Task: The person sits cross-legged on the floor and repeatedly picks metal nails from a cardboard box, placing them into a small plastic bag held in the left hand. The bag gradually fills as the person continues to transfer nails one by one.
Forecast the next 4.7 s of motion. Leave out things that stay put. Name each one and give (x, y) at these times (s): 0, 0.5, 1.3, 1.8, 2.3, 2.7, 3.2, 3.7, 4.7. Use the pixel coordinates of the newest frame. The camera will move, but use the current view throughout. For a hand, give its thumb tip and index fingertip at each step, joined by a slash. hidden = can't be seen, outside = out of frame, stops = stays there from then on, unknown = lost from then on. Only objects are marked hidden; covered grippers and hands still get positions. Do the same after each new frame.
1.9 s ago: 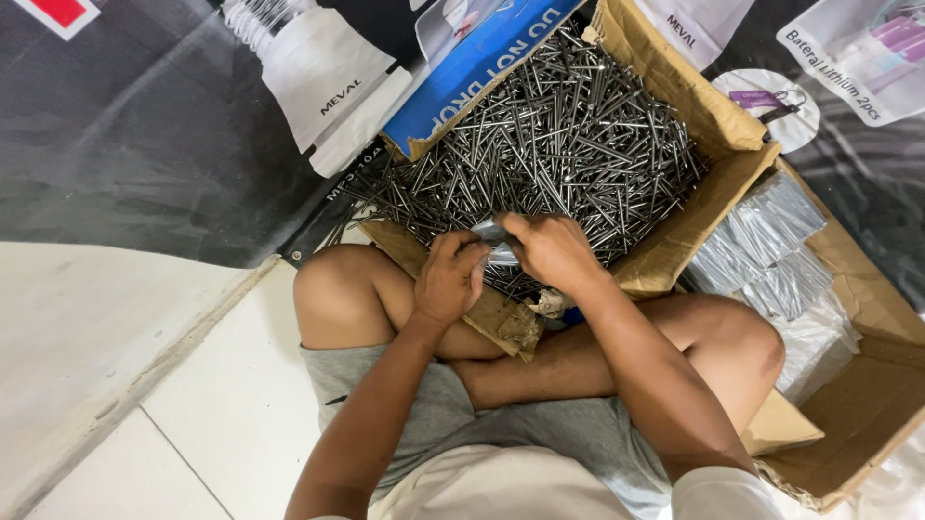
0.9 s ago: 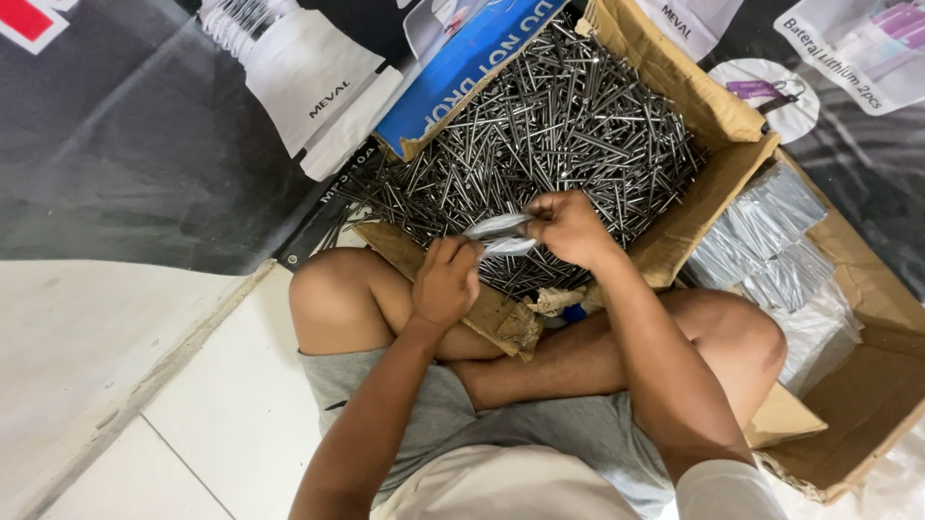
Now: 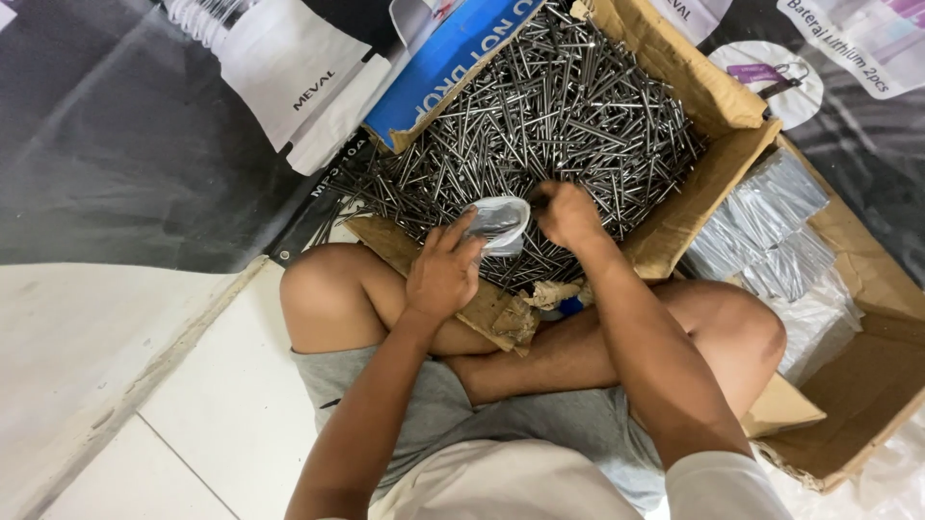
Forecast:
small bunch of metal nails: (538, 199) (537, 197) (538, 215) (513, 209) (497, 225) (495, 227) hidden hidden hidden
left hand: (470, 252)/(480, 244) (480, 254)/(481, 248) (479, 245)/(472, 219) (472, 244)/(476, 229) (471, 246)/(473, 236) (469, 245)/(473, 236) (469, 246)/(474, 239) (485, 255)/(489, 237) (488, 214)/(485, 184)
right hand: (537, 226)/(529, 207) (532, 227)/(532, 204) (530, 221)/(520, 199) (514, 225)/(503, 191) (500, 232)/(491, 225) (501, 237)/(497, 231) (503, 235)/(501, 225) (513, 221)/(505, 208) (528, 244)/(523, 219)

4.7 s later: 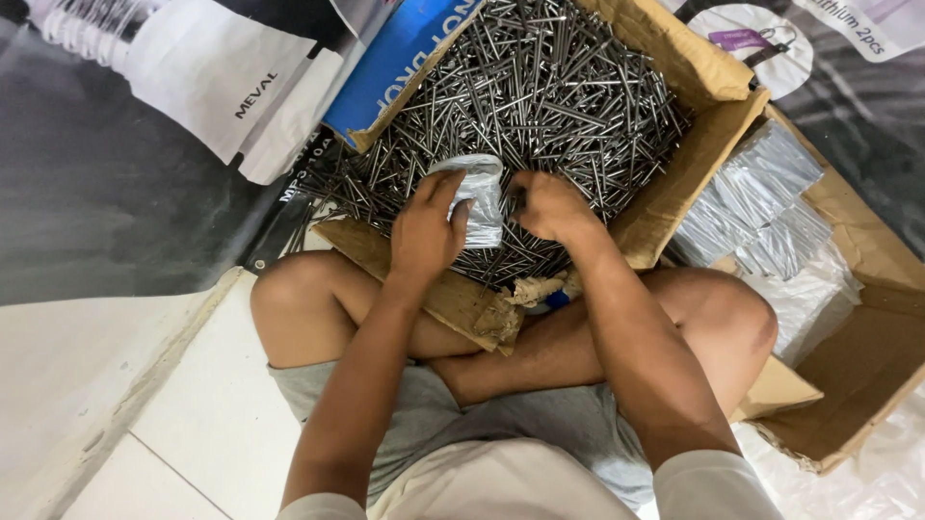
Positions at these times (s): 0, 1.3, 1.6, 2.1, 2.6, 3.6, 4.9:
small clear plastic bag: (474, 199) (472, 220) (473, 219) (470, 223) stops
small bunch of metal nails: (516, 198) (528, 176) (509, 187) (498, 207) (484, 219) (473, 232) hidden
left hand: (469, 203)/(464, 172) (457, 261)/(468, 242) (459, 252)/(468, 240) (460, 251)/(465, 242) (459, 252)/(466, 247) (459, 258)/(468, 251) (457, 234)/(448, 220)
right hand: (515, 232)/(509, 205) (520, 192)/(512, 145) (497, 203)/(490, 165) (491, 224)/(482, 207) (489, 229)/(481, 219) (493, 231)/(481, 221) (494, 224)/(492, 214)

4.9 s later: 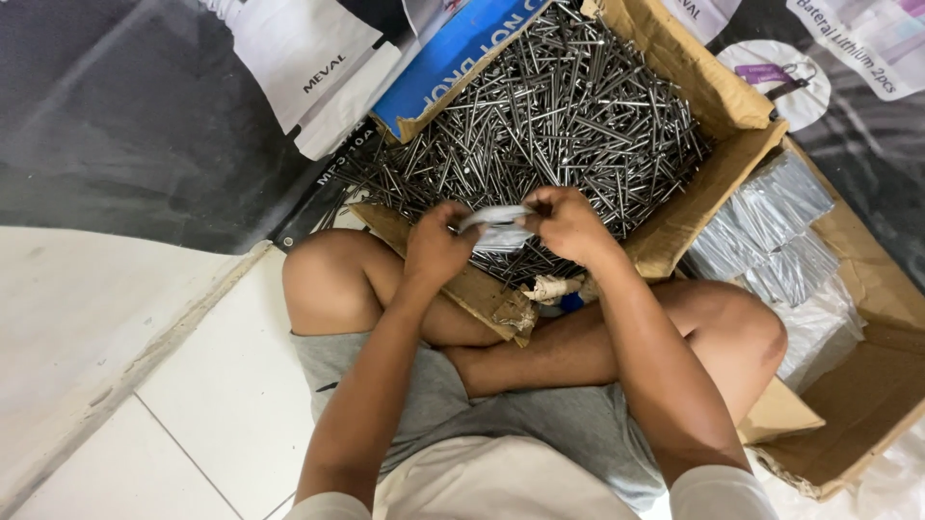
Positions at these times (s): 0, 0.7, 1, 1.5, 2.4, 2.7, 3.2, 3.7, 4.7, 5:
left hand: (484, 231)/(477, 218) (484, 215)/(476, 212) (479, 234)/(472, 220) (470, 209)/(470, 211) (465, 236)/(471, 223) (465, 234)/(470, 231) stops
right hand: (521, 225)/(519, 216) (525, 227)/(536, 211) (517, 241)/(520, 226) (502, 237)/(513, 218) (520, 232)/(516, 221) (522, 227)/(521, 223) (520, 242)/(516, 239) (535, 232)/(527, 224) (525, 238)/(524, 224) (531, 229)/(536, 219)

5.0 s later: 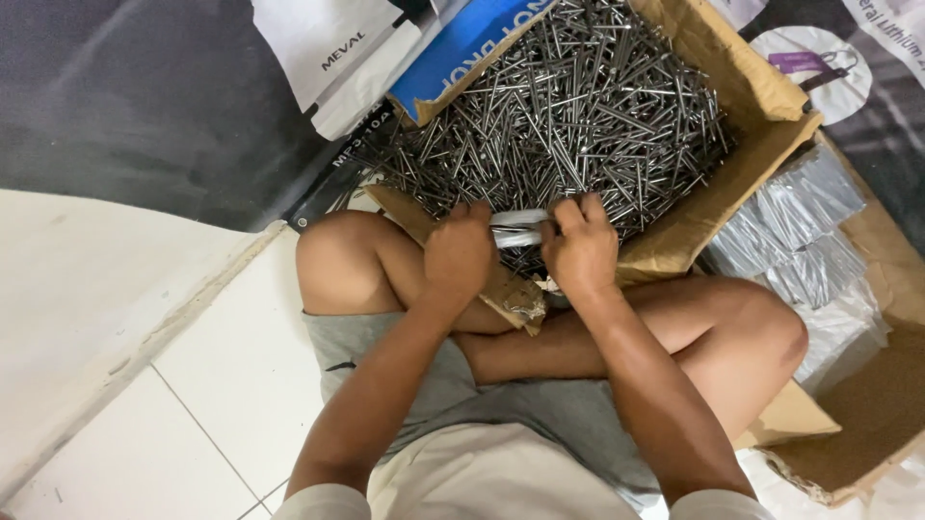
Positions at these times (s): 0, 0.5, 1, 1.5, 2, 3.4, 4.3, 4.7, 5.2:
small clear plastic bag: (517, 227) (521, 233) (533, 237) (532, 237) (533, 231) (524, 231) (518, 218) stops
left hand: (479, 234)/(481, 224) (500, 234)/(498, 225) (515, 235)/(516, 227) (519, 225)/(521, 224) (523, 220)/(527, 205) (507, 218)/(506, 210) (491, 206)/(487, 194) (495, 220)/(492, 206) (495, 203)/(503, 202)
right hand: (547, 224)/(552, 214) (536, 227)/(538, 219) (541, 235)/(540, 222) (537, 232)/(536, 222) (536, 235)/(534, 224) (549, 220)/(546, 211) (536, 225)/(540, 220) (541, 203)/(540, 189) (528, 233)/(539, 214)

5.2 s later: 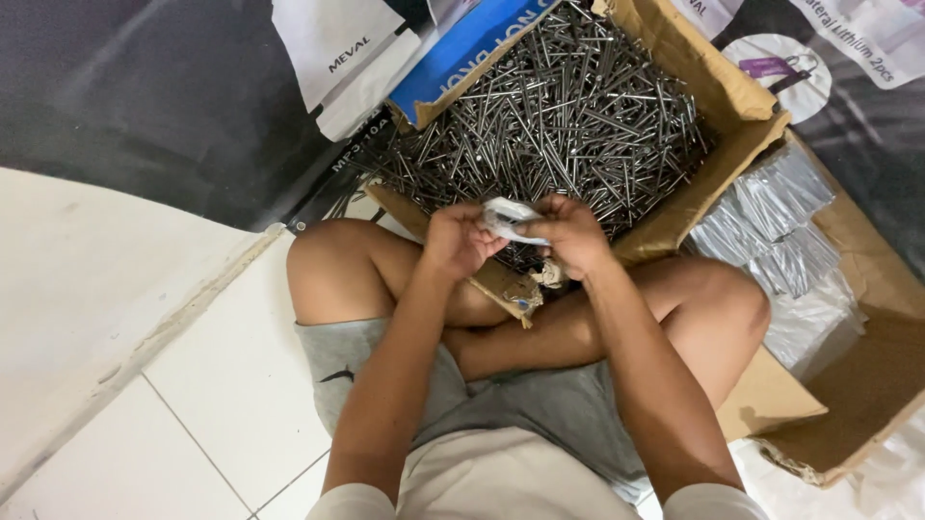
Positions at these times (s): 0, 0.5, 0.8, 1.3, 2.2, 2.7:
left hand: (486, 206)/(494, 206) (483, 228)/(482, 214) (492, 213)/(495, 199) (493, 223)/(487, 211) (494, 222)/(498, 210) (502, 219)/(492, 209)

